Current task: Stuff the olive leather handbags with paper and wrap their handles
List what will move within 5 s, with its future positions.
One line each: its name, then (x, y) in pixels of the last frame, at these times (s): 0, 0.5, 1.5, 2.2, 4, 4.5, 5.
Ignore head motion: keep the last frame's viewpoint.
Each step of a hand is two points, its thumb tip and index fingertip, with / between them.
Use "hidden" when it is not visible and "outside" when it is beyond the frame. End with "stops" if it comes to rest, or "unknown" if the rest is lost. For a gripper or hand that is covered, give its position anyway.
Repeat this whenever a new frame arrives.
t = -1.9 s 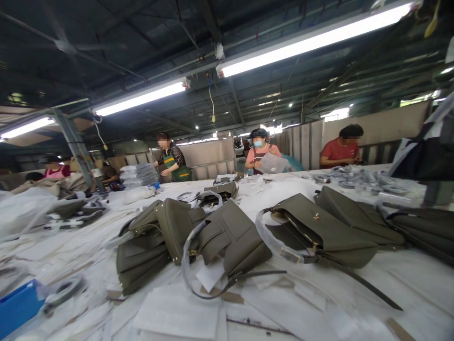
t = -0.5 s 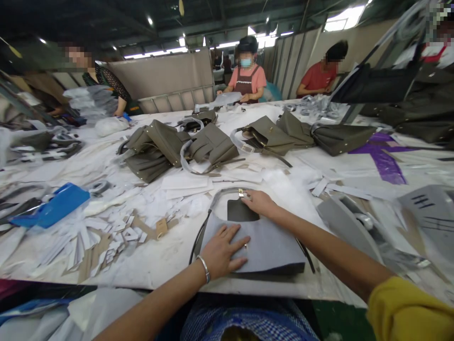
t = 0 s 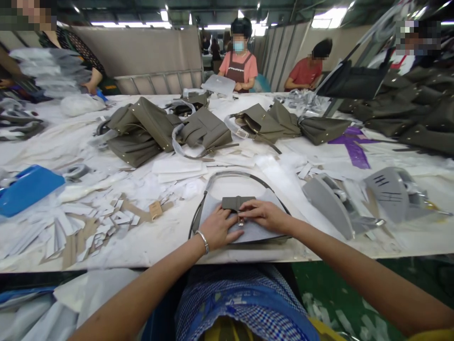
white rectangular foam pad: (179, 168) (179, 168) (179, 168) (237, 208) (237, 217) stops
left hand: (242, 233)/(243, 218) (237, 238)/(248, 234) (239, 246)/(249, 235) (238, 245)/(248, 234) unknown
right hand: (248, 216)/(237, 217) (249, 222)/(239, 221) (239, 176)/(238, 177) (253, 198)/(237, 192) unknown

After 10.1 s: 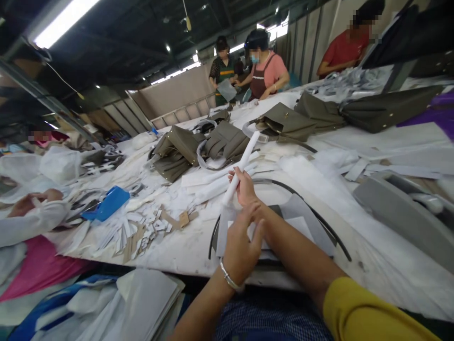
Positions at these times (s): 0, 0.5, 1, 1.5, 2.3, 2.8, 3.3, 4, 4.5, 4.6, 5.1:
olive handbag with tissue-covered front: (275, 230) (275, 230) (261, 233) (265, 244) (241, 240) stops
white rectangular foam pad: (270, 233) (270, 233) (267, 233) (265, 232) (261, 236) hidden hidden (237, 230) (236, 227) (236, 227) (242, 227)
long white tissue paper strip: (241, 168) (257, 155) (275, 247) (276, 274) (265, 263) (277, 267) (291, 272) (287, 247) (287, 247) (287, 247) (296, 244)
left hand: (258, 219)/(255, 201) (273, 247)/(274, 231) (269, 262)/(280, 237) (275, 260)/(280, 236) (266, 254)/(283, 240) unknown
right hand: (236, 167)/(233, 169) (256, 153)/(251, 155) (340, 273)/(324, 247) (299, 274)/(284, 263) (310, 255)/(293, 241) (332, 258)/(335, 233) (308, 251)/(298, 233) (360, 222)/(347, 208) (343, 217)/(339, 217) (326, 237)/(321, 236) (285, 223)/(281, 205)

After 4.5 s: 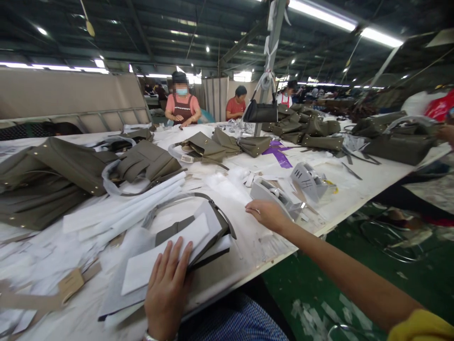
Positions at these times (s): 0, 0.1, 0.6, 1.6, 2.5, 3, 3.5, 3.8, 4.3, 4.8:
white rectangular foam pad: (167, 253) (166, 252) (174, 250) (193, 257) (184, 247) (185, 244) stops
long white tissue paper strip: (216, 248) (216, 248) (223, 245) (230, 259) (211, 230) (218, 234) (221, 239) (223, 237) (219, 228) (223, 232)
left hand: (186, 266)/(190, 244) (186, 266)/(190, 244) (187, 265)/(196, 242) (212, 270)/(217, 249) (200, 256)/(208, 237) (197, 256)/(205, 234) (213, 263)/(207, 234) (225, 268)/(223, 241) (219, 266)/(225, 244) (218, 266)/(224, 244)
right hand: (247, 211)/(246, 212) (240, 229)/(238, 230) (215, 231)/(210, 216) (200, 212)/(207, 205) (220, 236)/(209, 233) (227, 245)/(205, 239) (230, 246)/(209, 235) (231, 250)/(210, 235) (200, 221)/(193, 214) (205, 222)/(204, 224)

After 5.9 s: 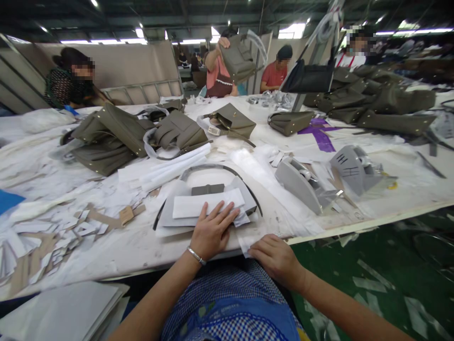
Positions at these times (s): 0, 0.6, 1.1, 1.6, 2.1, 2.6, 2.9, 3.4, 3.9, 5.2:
long white tissue paper strip: (246, 242) (244, 238) (245, 253) (243, 261) (238, 211) (237, 204) stops
left hand: (231, 228)/(240, 210) (231, 220)/(238, 209) (230, 220)/(238, 208) (229, 219)/(239, 209) (231, 219)/(236, 213) (229, 217)/(233, 214) (229, 217)/(235, 207) (226, 218)/(235, 200) stops
right hand: (254, 254)/(249, 254) (251, 250)/(239, 239) (249, 254)/(238, 250) (252, 265)/(237, 261) (246, 208)/(231, 209) (230, 201)/(231, 200) (230, 199)/(230, 190) (248, 187)/(244, 181) (310, 173)/(315, 183) (369, 215)/(363, 215)

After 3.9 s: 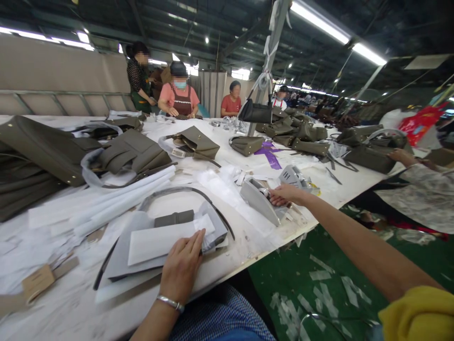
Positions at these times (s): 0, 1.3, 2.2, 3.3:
right hand: (267, 190)/(271, 199) (309, 221)/(306, 222) (203, 226)/(203, 222) (193, 222)/(199, 216)

